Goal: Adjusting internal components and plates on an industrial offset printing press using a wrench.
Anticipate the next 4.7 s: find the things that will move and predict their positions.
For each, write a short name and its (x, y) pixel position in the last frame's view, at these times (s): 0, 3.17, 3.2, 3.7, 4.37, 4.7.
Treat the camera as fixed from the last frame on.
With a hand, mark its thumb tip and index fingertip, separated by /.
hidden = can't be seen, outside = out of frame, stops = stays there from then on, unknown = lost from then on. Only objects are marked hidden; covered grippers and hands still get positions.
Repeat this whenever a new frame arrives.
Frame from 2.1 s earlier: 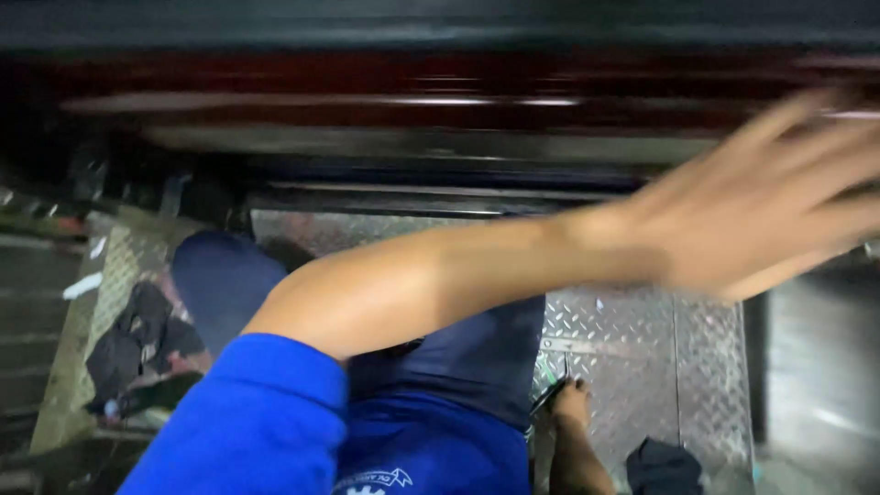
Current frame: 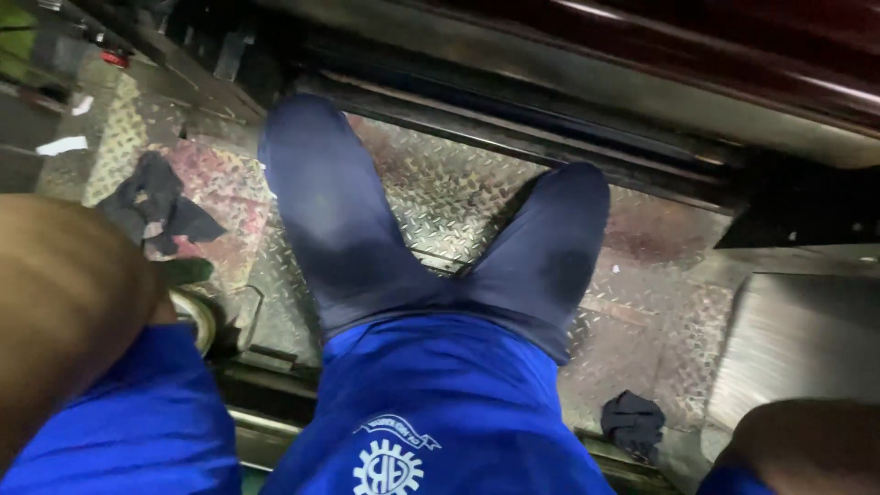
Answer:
small open-end wrench with green handle: hidden hidden hidden hidden (585, 200) (518, 204)

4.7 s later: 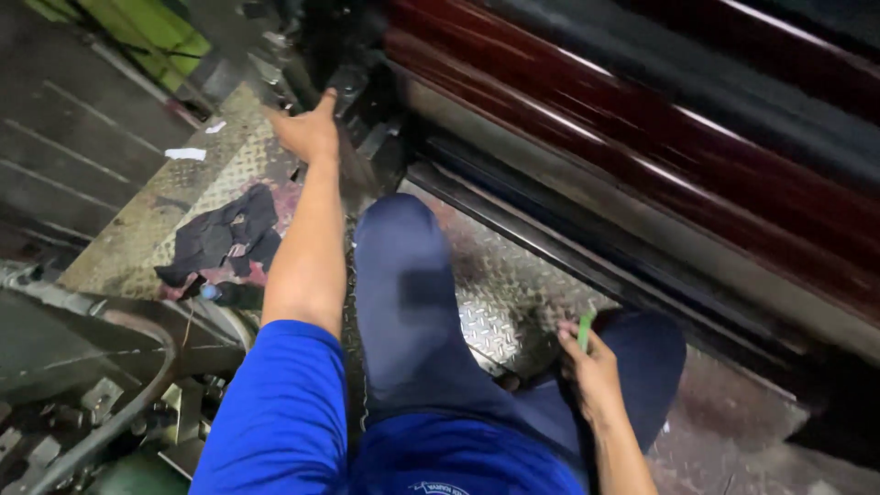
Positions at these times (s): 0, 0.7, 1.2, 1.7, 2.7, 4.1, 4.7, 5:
small open-end wrench with green handle: (584, 331) (522, 311) (511, 298) (519, 301) (529, 322) (533, 315) (554, 296) (590, 270)
right hand: (564, 335)/(559, 327) (523, 325)/(517, 319) (505, 309)/(503, 308) (513, 310)/(511, 303) (524, 326)/(523, 316) (527, 328)/(526, 317) (554, 315)/(550, 305) (586, 285)/(584, 276)

